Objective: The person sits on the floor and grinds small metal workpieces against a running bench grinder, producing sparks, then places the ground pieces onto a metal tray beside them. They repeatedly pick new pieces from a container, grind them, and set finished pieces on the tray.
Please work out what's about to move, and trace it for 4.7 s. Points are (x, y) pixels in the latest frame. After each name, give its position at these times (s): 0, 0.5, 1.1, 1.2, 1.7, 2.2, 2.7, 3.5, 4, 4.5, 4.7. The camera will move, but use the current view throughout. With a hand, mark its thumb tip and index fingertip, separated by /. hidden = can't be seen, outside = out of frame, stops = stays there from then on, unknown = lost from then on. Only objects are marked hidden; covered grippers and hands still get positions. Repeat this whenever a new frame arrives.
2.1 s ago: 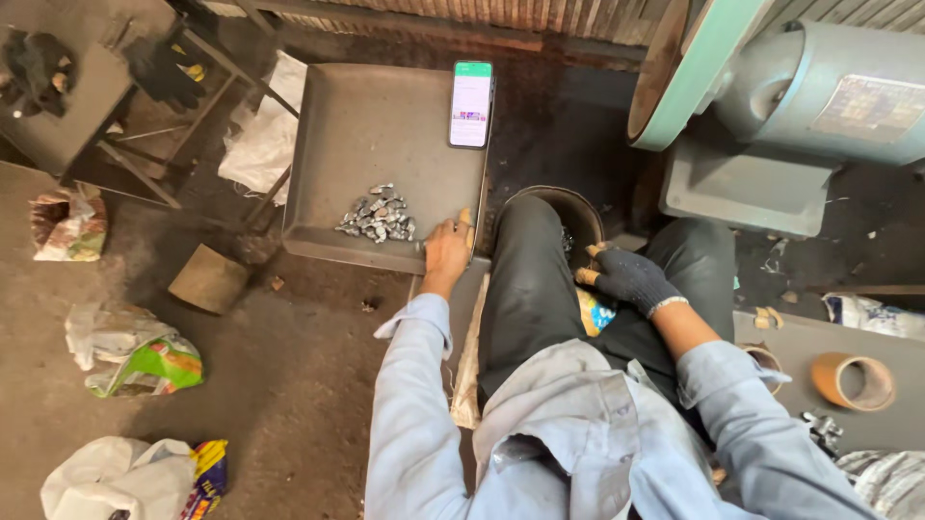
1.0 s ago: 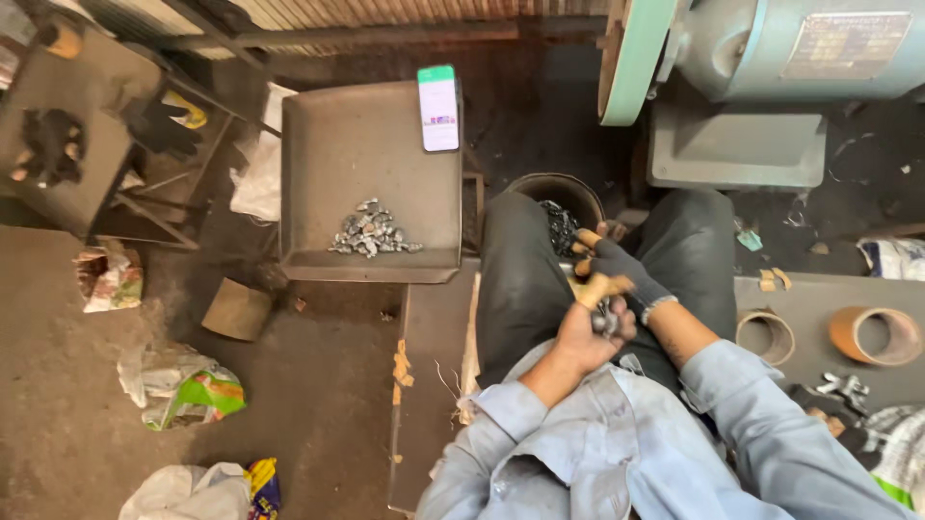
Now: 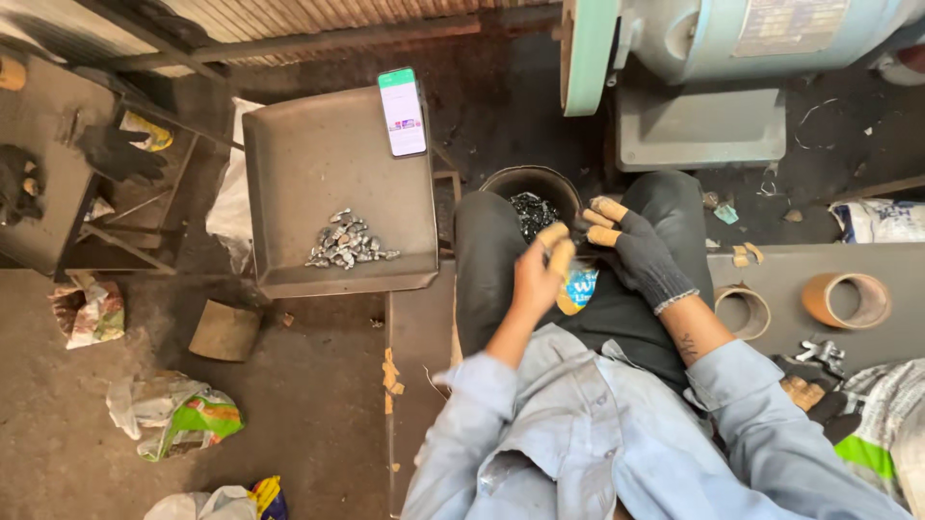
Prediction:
handful of small metal pieces: (565, 300) (565, 285) (555, 187) (555, 184) (534, 186) hidden hidden (526, 187) (540, 213) (555, 240) (562, 244)
small shiny metal workpiece: hidden (586, 249) (564, 140) (565, 141) (569, 169) (539, 129) (564, 124) (550, 142) (521, 142) hidden hidden
left hand: (566, 252)/(562, 237) (579, 256)/(586, 255) (566, 138)/(579, 144) (563, 143)/(567, 152) (563, 186)/(554, 169) (524, 126)/(525, 119) (573, 161)/(573, 147) (539, 150)/(542, 142) (503, 131)/(498, 123) (554, 201)/(568, 202) (574, 207)/(585, 211)
right hand: (593, 232)/(589, 204) (596, 240)/(587, 206) (557, 154)/(556, 152) (551, 142)/(551, 149) (567, 178)/(574, 163) (531, 149)/(523, 126) (571, 128)/(562, 133) (565, 137)/(557, 141) (528, 163)/(528, 153) (562, 206)/(560, 205) (580, 186)/(562, 189)

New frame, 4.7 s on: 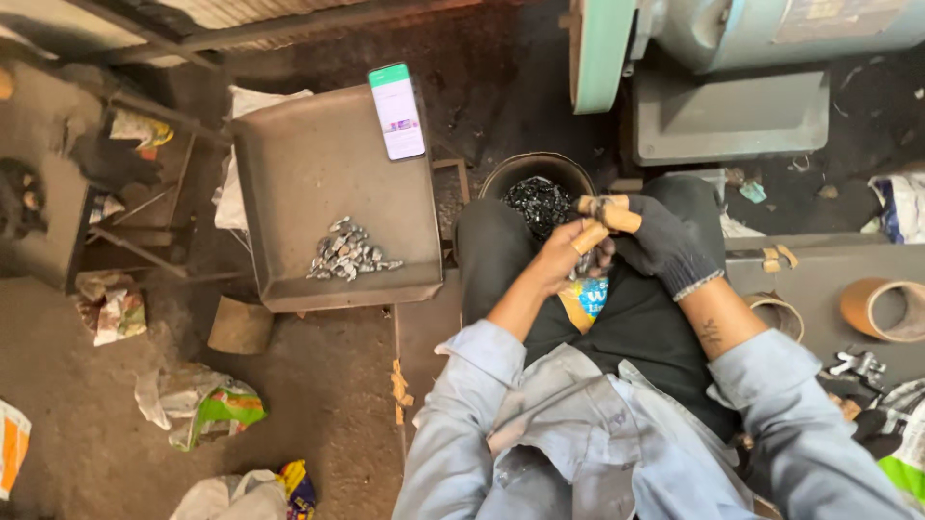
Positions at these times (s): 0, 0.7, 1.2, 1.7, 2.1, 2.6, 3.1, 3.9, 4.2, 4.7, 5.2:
handful of small metal pieces: (585, 261) hidden hidden hidden hidden hidden hidden (577, 247) (589, 248) (569, 192) (548, 200)
small shiny metal workpiece: (596, 207) (574, 169) (581, 158) (555, 153) (579, 129) (581, 141) (557, 134) hidden hidden hidden hidden
small shiny metal workpiece: hidden hidden hidden hidden hidden hidden hidden hidden (606, 187) (585, 139) (569, 136)
left hand: (598, 223)/(611, 226) (568, 184)/(575, 184) (582, 172)/(571, 147) (563, 175)/(560, 166) (586, 154)/(587, 142) (575, 161)/(572, 149) (548, 130)/(546, 114) (597, 209)/(605, 195) (609, 222)/(613, 202) (576, 145)/(590, 153) (573, 196)/(567, 197)
right hand: (605, 205)/(585, 206) (571, 190)/(573, 163) (588, 163)/(572, 159) (555, 173)/(551, 159) (576, 137)/(571, 141) (572, 143)/(585, 137) (543, 158)/(545, 157) (605, 192)/(593, 188) (616, 183)/(595, 185) (569, 155)/(569, 154) (579, 204)/(582, 174)

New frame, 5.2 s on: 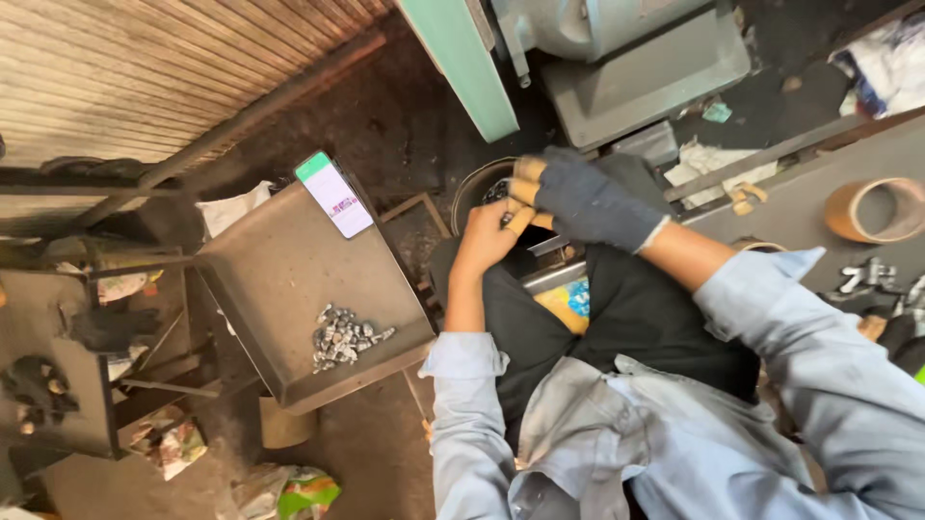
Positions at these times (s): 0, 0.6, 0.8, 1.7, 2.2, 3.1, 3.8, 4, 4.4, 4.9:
small shiny metal workpiece: (500, 152) (481, 156) (464, 159) (513, 146) (506, 157) hidden hidden hidden hidden hidden
small shiny metal workpiece: hidden hidden hidden hidden hidden (546, 203) (517, 174) (526, 195) (517, 174) (498, 173)
left hand: (527, 206)/(523, 207) (476, 162)/(472, 149) (455, 171)/(460, 163) (525, 168)/(518, 167) (503, 171)/(500, 157) (552, 219)/(563, 209) (516, 181)/(522, 177) (525, 210)/(525, 205) (520, 176)/(503, 157) (514, 186)/(506, 179)
right hand: (529, 221)/(519, 194) (478, 187)/(484, 185) (477, 219)/(470, 161) (507, 154)/(515, 163) (514, 159)/(505, 167) (552, 195)/(539, 205) (508, 203)/(499, 184) (527, 217)/(517, 170) (530, 154)/(510, 165) (497, 183)/(487, 186)

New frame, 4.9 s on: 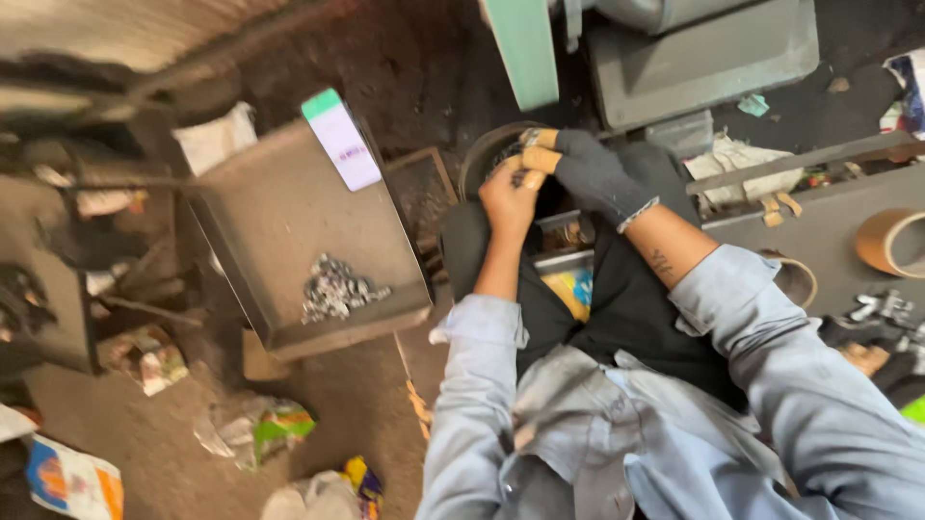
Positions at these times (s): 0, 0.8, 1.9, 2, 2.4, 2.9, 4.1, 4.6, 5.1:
small shiny metal workpiece: (525, 142) (545, 119) (509, 168) hidden hidden hidden hidden hidden hidden
handful of small metal pieces: hidden hidden hidden hidden hidden hidden hidden (357, 255) (568, 264)
left hand: (538, 158)/(530, 148) (556, 138)/(544, 128) (514, 188)/(481, 165) (515, 194)/(475, 169) (388, 115)/(330, 98) (345, 227)/(310, 228) (419, 218)/(393, 207) (369, 229)/(368, 227) (545, 215)/(569, 217)
right hand: (523, 154)/(511, 155) (528, 139)/(546, 122) (526, 187)/(516, 164) (542, 184)/(551, 149) (544, 243)/(548, 218) (550, 241)/(553, 215) (539, 252)/(551, 221) (531, 253)/(541, 221) (574, 230)/(553, 237)

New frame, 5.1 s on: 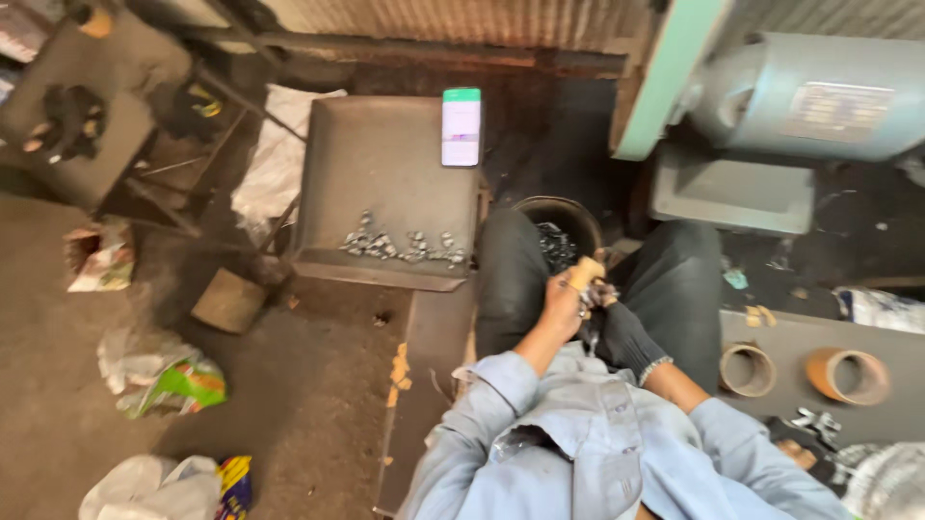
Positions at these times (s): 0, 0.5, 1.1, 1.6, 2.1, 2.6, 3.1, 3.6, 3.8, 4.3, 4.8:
handful of small metal pieces: (588, 299) (575, 327) (568, 344) (573, 328) (586, 304) (576, 326) (589, 235) (566, 251) (572, 235) (576, 231) (580, 226)
small shiny metal workpiece: hidden hidden hidden (603, 297) (601, 291) (599, 286) (616, 185) (606, 214) (599, 204) (584, 180) (602, 199)
left hand: (589, 252)/(603, 265) (572, 284)/(596, 298) (585, 308)/(601, 301) (593, 288)/(602, 286) (608, 305)/(603, 289) (589, 291)/(595, 294) (606, 201)/(619, 210) (591, 225)/(593, 232) (594, 233)/(593, 227) (574, 175)/(577, 170) (598, 224)/(593, 200)
right hand: (601, 278)/(582, 277) (589, 307)/(580, 311) (609, 365)/(582, 349) (613, 306)/(602, 293) (609, 293)/(607, 282) (604, 294)/(590, 285) (609, 199)/(599, 192) (606, 222)/(610, 198) (603, 227)/(618, 212) (583, 191)/(578, 177) (614, 203)/(597, 196)

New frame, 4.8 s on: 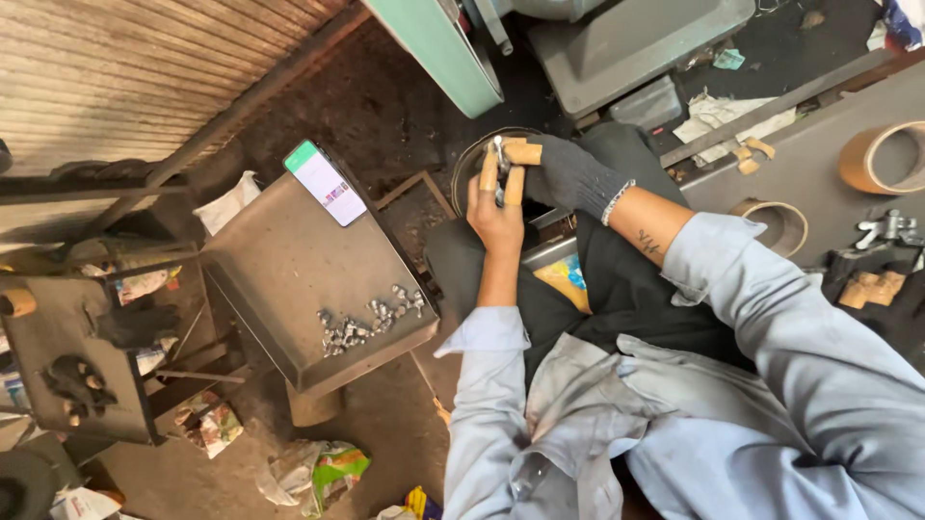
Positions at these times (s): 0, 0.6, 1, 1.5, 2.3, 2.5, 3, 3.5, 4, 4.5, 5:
handful of small metal pieces: (500, 188) (476, 188) (503, 152) (501, 162) (518, 197) (522, 206) (534, 230) (519, 183) hidden hidden hidden
small shiny metal workpiece: (499, 147) (479, 150) (503, 115) (508, 127) (496, 140) hidden hidden hidden hidden hidden hidden
small shiny metal workpiece: hidden hidden hidden hidden hidden hidden (528, 168) (505, 122) (522, 163) (450, 139) (502, 117)
left hand: (516, 171)/(492, 153) (496, 167)/(485, 163) (521, 131)/(514, 124) (518, 145)/(509, 133) (493, 150)/(474, 133) (517, 166)/(498, 139) (543, 175)/(551, 179) (501, 136)/(510, 136) (536, 179)/(508, 154) (444, 159)/(457, 141) (532, 119)/(519, 113)
right hand: (510, 148)/(491, 150) (485, 168)/(472, 160) (496, 130)/(495, 128) (493, 135)/(505, 124) (492, 148)/(480, 160) (515, 185)/(512, 183) (524, 167)/(509, 179) (487, 145)/(490, 141) (516, 148)/(510, 158) (481, 190)/(461, 155) (494, 119)/(500, 123)

